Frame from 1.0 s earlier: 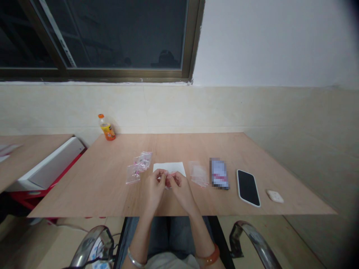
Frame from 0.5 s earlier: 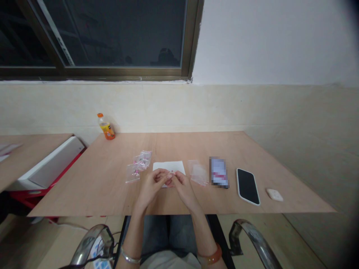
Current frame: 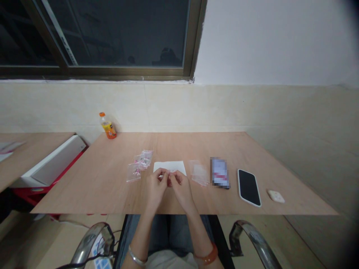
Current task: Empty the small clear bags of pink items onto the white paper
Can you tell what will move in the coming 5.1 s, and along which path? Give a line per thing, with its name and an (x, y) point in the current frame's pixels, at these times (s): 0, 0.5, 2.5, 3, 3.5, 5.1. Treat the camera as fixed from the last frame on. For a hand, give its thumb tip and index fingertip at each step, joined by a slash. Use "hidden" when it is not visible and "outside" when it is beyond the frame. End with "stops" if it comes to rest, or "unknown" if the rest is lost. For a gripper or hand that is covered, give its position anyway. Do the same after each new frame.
small clear zip bag: (169, 179) (171, 176) (169, 170) (199, 166) (197, 169) (201, 174)
left hand: (169, 172)/(171, 175) (165, 172)/(166, 170) (160, 182)/(160, 175) (157, 177)/(156, 172) (140, 173)/(139, 168) (139, 173)/(139, 171)
right hand: (170, 173)/(167, 178) (169, 175)/(168, 183) (165, 174)/(175, 159) (196, 169)/(208, 163) (200, 171)/(203, 165) (172, 177)/(170, 173)

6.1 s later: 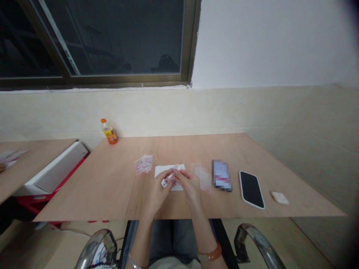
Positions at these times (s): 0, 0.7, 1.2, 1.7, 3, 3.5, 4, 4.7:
small clear zip bag: (173, 174) (173, 176) (171, 179) (172, 179) (175, 180) (174, 181) (176, 182) hidden
left hand: (172, 179)/(174, 169) (174, 177)/(174, 171) (174, 177)/(175, 176) (172, 175)/(173, 177) (172, 182)/(177, 176) (172, 185)/(177, 175) (168, 184)/(177, 185) (168, 189)/(170, 179)
right hand: (175, 170)/(175, 171) (173, 173)/(172, 176) (173, 175)/(171, 179) (173, 176)/(173, 181) (177, 172)/(172, 178) (178, 175)/(175, 175) (179, 177)/(179, 175) unknown

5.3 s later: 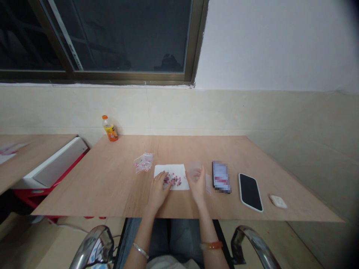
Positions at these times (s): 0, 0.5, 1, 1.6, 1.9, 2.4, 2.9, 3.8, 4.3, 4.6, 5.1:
small clear zip bag: (140, 164) (140, 164) (140, 164) (140, 163) (141, 163) hidden hidden (175, 176) (174, 175) (176, 178) (175, 179)
left hand: (170, 182)/(169, 174) (165, 179)/(165, 173) (162, 180)/(162, 174) (142, 165)/(132, 168) (142, 166)/(134, 168) unknown

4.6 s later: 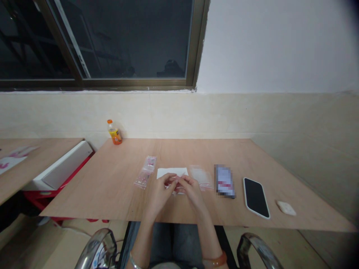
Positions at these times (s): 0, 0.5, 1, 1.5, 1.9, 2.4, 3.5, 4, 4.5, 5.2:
small clear zip bag: (178, 182) (177, 182) (174, 182) (181, 183) (181, 182) (182, 182) (181, 180) (179, 176) (178, 175) (197, 172)
left hand: (178, 181)/(179, 177) (176, 180)/(177, 182) (171, 177)/(172, 182) (178, 179)/(179, 183) (177, 178)/(179, 184) (175, 176)/(177, 181) (177, 185)/(183, 183) (167, 174)/(174, 172) (167, 179)/(169, 176) (160, 169)/(164, 171)
right hand: (178, 177)/(176, 181) (177, 180)/(174, 184) (175, 179)/(173, 185) (181, 180)/(180, 187) (180, 180)/(179, 188) (180, 181)/(179, 191) (181, 175)/(179, 178) (175, 178)/(188, 165) (172, 179)/(189, 164) (195, 173)/(200, 165)

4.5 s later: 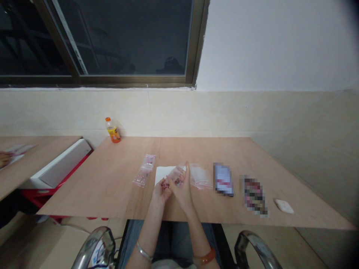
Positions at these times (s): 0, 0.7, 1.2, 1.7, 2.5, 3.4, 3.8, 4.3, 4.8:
small clear zip bag: (176, 175) (196, 170) (199, 174) stops
small clear zip bag: (141, 177) (141, 177) (141, 177) (142, 177) (148, 172) (169, 177) (168, 176) (170, 176) (172, 175)
left hand: (166, 178)/(168, 175) (159, 167)/(163, 169) (160, 167)/(166, 170) (141, 176)/(133, 176) (149, 170)/(146, 169) (170, 175)/(172, 174) (168, 174)/(169, 177) (166, 174)/(167, 173) (169, 179)/(174, 172)
right hand: (171, 178)/(188, 162) (194, 172)/(199, 164) (192, 176)/(195, 168) (193, 176)/(196, 167) (165, 177)/(163, 172) (169, 175)/(167, 178) (169, 174)/(166, 179) (170, 177)/(169, 182) (174, 172)/(171, 175)

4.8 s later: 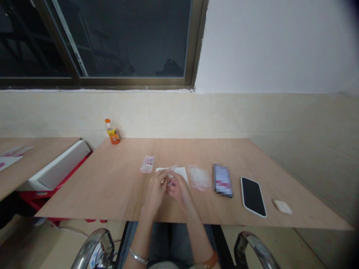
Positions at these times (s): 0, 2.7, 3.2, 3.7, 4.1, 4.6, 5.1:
small clear zip bag: (171, 176) (198, 177) stops
small clear zip bag: (146, 166) (146, 166) (146, 166) (147, 165) (145, 165) (167, 165) (171, 169)
left hand: (168, 179)/(173, 173) (157, 167)/(164, 171) unknown
right hand: (174, 173)/(170, 176) (191, 176)/(194, 169) (192, 175)/(194, 168) (195, 167)/(195, 162) (183, 167)/(181, 163) (168, 171)/(165, 170) (173, 170)/(170, 171)

